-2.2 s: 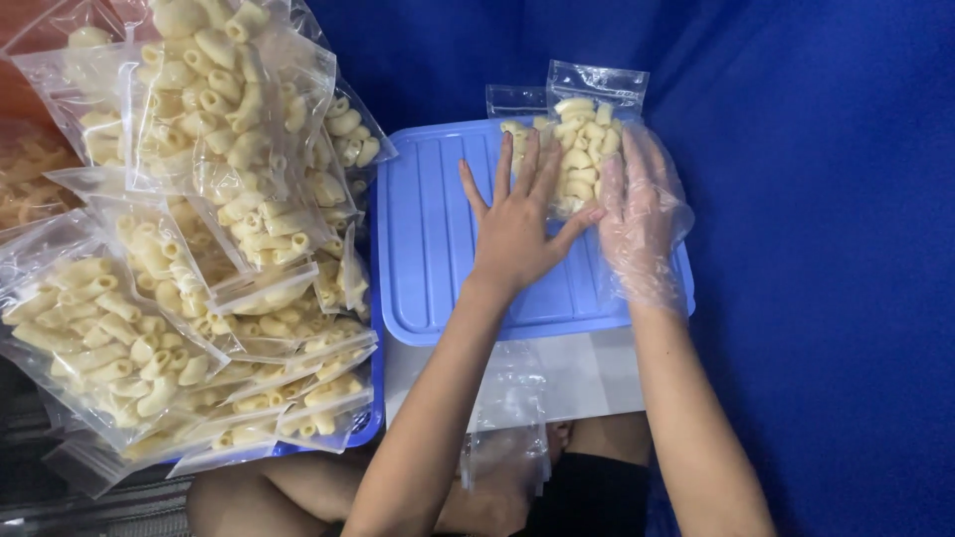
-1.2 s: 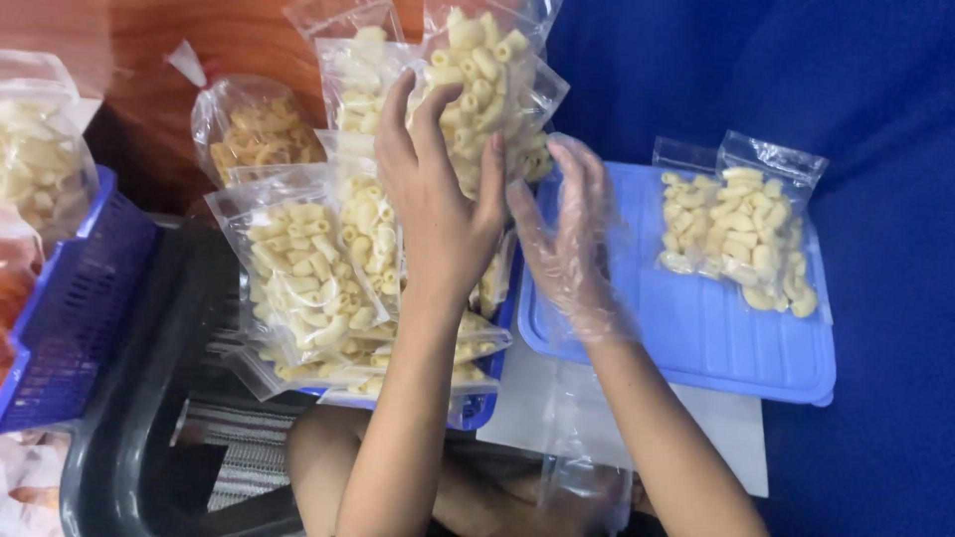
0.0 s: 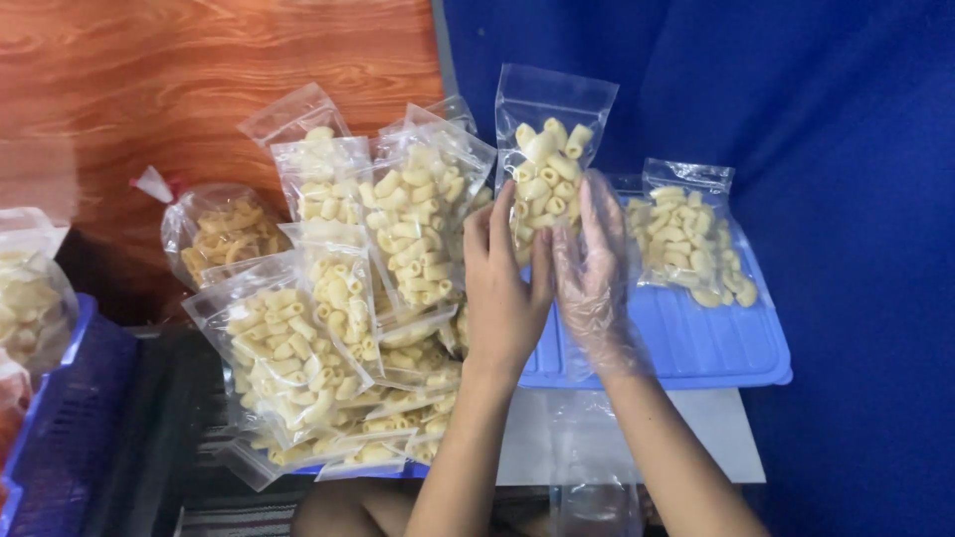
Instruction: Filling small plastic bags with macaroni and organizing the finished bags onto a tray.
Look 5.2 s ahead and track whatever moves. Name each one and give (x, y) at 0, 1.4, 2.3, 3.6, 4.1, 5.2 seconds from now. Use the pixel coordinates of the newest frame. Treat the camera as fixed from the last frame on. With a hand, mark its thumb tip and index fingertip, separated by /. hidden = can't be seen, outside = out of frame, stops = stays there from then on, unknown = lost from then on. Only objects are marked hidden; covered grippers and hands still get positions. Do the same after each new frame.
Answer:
zip bag of macaroni: (548, 167) (524, 254) (524, 254) (524, 254) hidden hidden
zip bag of macaroni: (410, 224) (409, 205) (587, 212) (595, 238) stops
zip bag of macaroni: (485, 204) (485, 204) (485, 204) (484, 216) (517, 198) (521, 223)
left hand: (540, 236)/(509, 183) (422, 242)/(392, 226) (588, 259)/(559, 220) (493, 252)/(446, 220) (522, 254)/(486, 216) (516, 280)/(485, 245)
right hand: (555, 230)/(579, 180) (420, 249)/(441, 191) (592, 239)/(607, 208) (480, 204)/(492, 207) (552, 213)/(553, 219) (506, 240)/(515, 233)

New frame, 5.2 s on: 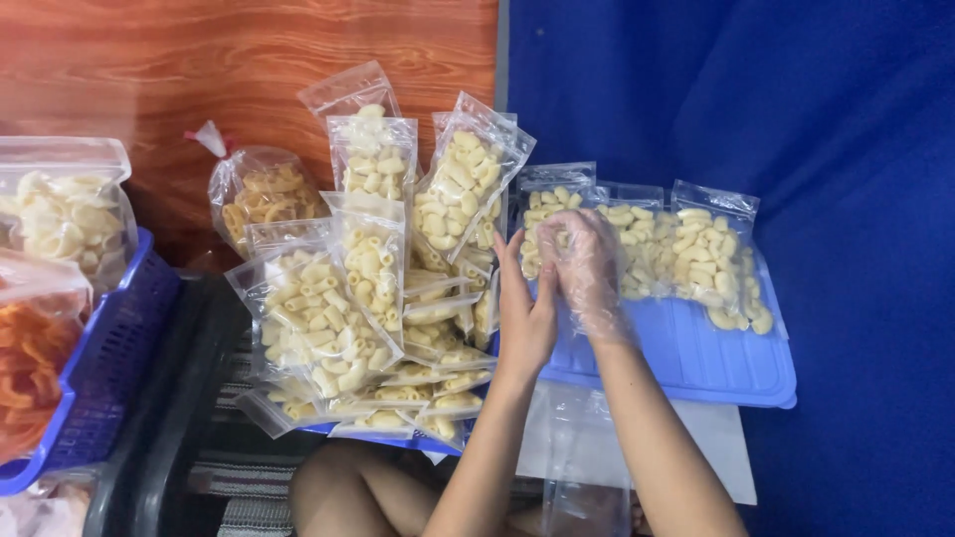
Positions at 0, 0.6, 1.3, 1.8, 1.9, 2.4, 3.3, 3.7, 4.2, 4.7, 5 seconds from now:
zip bag of macaroni: (460, 186) (460, 174) (614, 222) stops
zip bag of macaroni: hidden hidden (475, 185) (475, 185) (475, 185) (461, 175) (692, 209) (682, 222) (676, 234) stops
left hand: (547, 265)/(521, 229) (481, 236)/(459, 195) (621, 273)/(603, 226) (540, 268)/(532, 230) (517, 259)/(505, 223) (490, 199)/(444, 188) (692, 256)/(669, 225) (694, 266)/(677, 235) (667, 274)/(667, 240) (416, 292)/(400, 259) (356, 273)/(319, 247)
right hand: (538, 231)/(547, 225) (476, 200)/(474, 207) (638, 223)/(649, 221) (558, 236)/(570, 224) (520, 237)/(534, 223) (503, 183)/(501, 193) (723, 229)/(726, 220) (702, 244)/(711, 230) (685, 251)/(705, 238) (418, 300)/(435, 272) (359, 277)/(379, 254)

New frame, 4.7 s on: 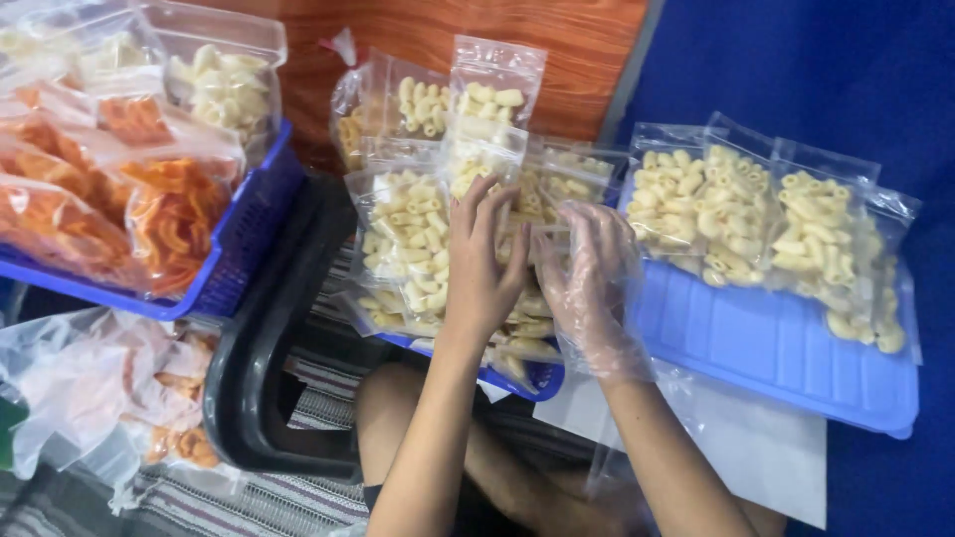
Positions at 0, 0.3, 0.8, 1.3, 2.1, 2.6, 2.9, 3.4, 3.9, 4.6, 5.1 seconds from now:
zip bag of macaroni: (407, 239) (407, 239) (419, 226) (458, 242) (748, 286) (851, 250) (848, 248) (883, 247) (880, 241) (866, 246) (867, 247)
zip bag of macaroni: (477, 172) (477, 172) (463, 202) (500, 184) (862, 282) outside outside outside outside (940, 318) outside
left hand: (529, 228)/(522, 190) (469, 200)/(438, 169) (431, 219)/(355, 192) (435, 213)/(418, 194) (784, 249)/(758, 219) (935, 190)/(841, 182) (918, 190)/(851, 187) (942, 188)/(871, 182) (928, 187)/(863, 183) (920, 191)/(845, 186) (911, 196)/(853, 192)
right hand: (532, 235)/(557, 208) (472, 205)/(496, 185) (483, 201)/(491, 209) (532, 184)/(527, 191) (821, 344)/(865, 312) outside (933, 300)/outside outside (904, 333)/outside (897, 331)/(954, 313) (927, 301)/outside

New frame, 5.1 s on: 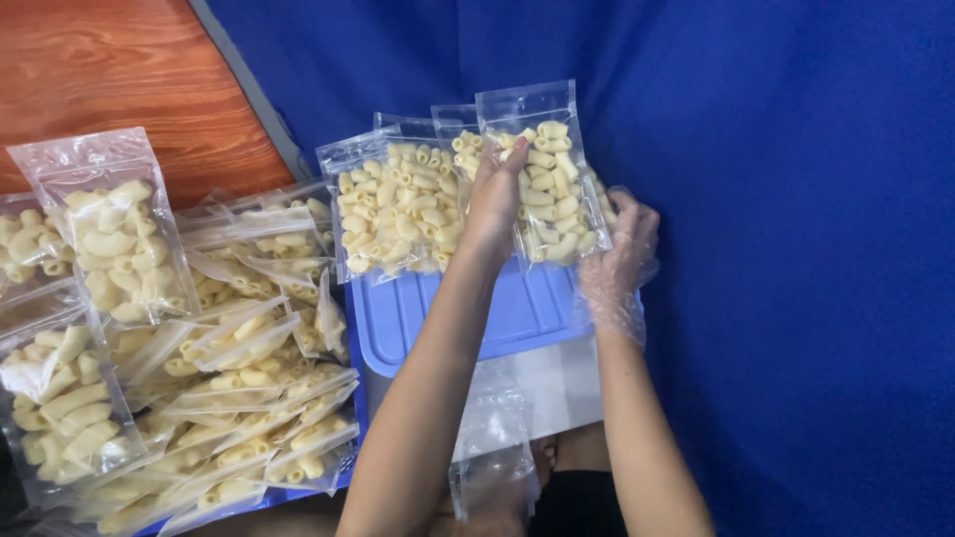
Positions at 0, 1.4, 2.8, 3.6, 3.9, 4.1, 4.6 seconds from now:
zip bag of macaroni: (543, 188) (535, 184) (547, 160) stops
zip bag of macaroni: (603, 209) (584, 225) (592, 231) stops
zip bag of macaroni: (30, 246) (30, 246) (30, 246) (30, 246) (30, 246) (17, 236) (41, 212)
zip bag of macaroni: (116, 242) (116, 242) (116, 242) (116, 242) (116, 242) (106, 223) (115, 221)
left hand: (520, 149)/(500, 151) (579, 242)/(577, 188) (324, 279)/(289, 241) (74, 262)/(25, 250) (38, 262)/outside (5, 261)/outside (20, 254)/(2, 271)
right hand: (594, 217)/(614, 198) (616, 197)/(619, 208) (321, 271)/(329, 249) (135, 281)/(164, 200) (119, 264)/(164, 173) (118, 263)/(168, 170) (132, 260)/(172, 170)

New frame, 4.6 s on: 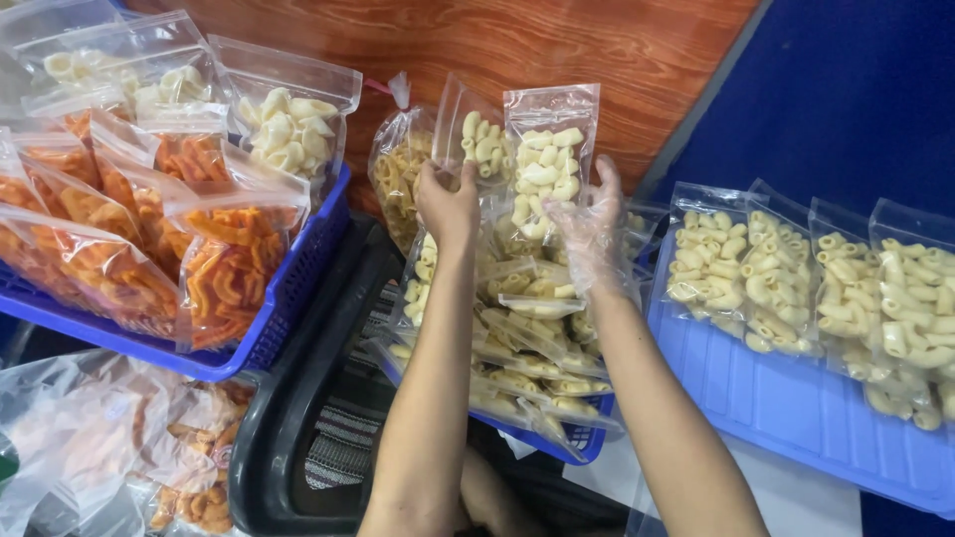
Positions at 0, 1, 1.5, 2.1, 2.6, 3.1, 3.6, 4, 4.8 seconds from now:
zip bag of macaroni: (480, 142) (729, 173) (720, 221) (714, 238) (726, 236) (711, 246) stops
zip bag of macaroni: (548, 175) (848, 209) (840, 246) (831, 262) (832, 261) (820, 263) stops
left hand: (470, 166)/(449, 170) (696, 147)/(694, 151) (723, 207)/(681, 182) (727, 216)/(674, 178) (758, 234)/(720, 197) (745, 238)/(714, 202) (748, 241)/(707, 208) (743, 259)/(720, 218) (503, 280)/(455, 229)
right hand: (539, 206)/(606, 157) (834, 242)/(919, 208) (846, 264)/(895, 236) (804, 292)/(857, 264) (790, 296)/(848, 265) (765, 311)/(842, 268) (766, 309)/(837, 270) (714, 307)/(765, 280) (544, 325)/(551, 286)

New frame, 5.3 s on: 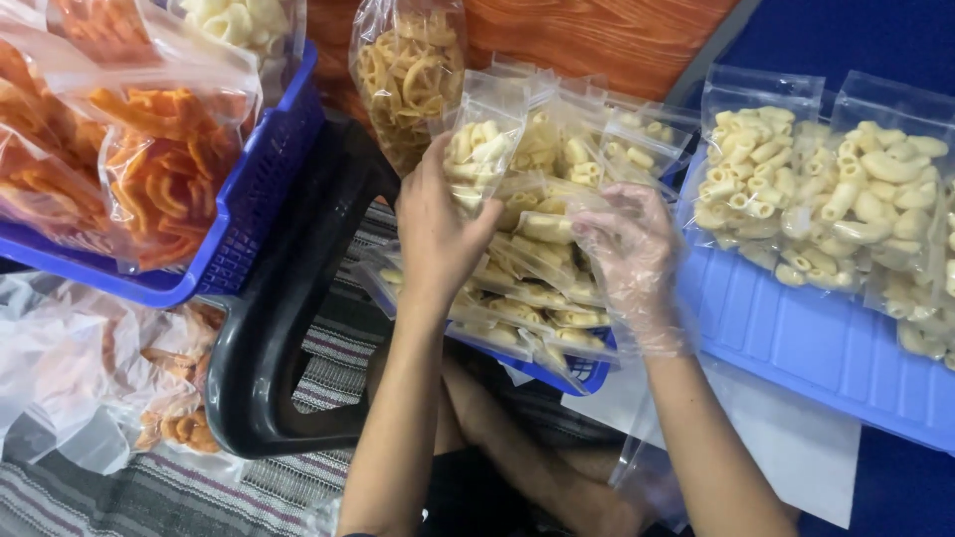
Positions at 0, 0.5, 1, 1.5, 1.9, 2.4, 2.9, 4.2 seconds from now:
zip bag of macaroni: (477, 161) (525, 174) (626, 193) (566, 241) (566, 241) (566, 241) (566, 241) (600, 240)
zip bag of macaroni: (549, 224) (585, 218) (680, 261) (780, 307) (829, 345) (848, 346) (891, 363) (871, 374)
zip bag of macaroni: hidden hidden hidden (688, 320) (770, 323) (749, 318) (754, 316) (762, 319)
left hand: (490, 200)/(448, 129) (532, 217)/(520, 158) (639, 238)/(640, 183) (776, 350)/(762, 255) (798, 365)/(833, 257) (702, 369)/(789, 274) (726, 356)/(783, 277) (604, 276)/(609, 226)
right hand: (573, 222)/(579, 217) (629, 186)/(636, 182) (789, 218)/(768, 223) (894, 324)/(886, 325) (934, 371)/(918, 376) outside outside (659, 264)/(740, 209)

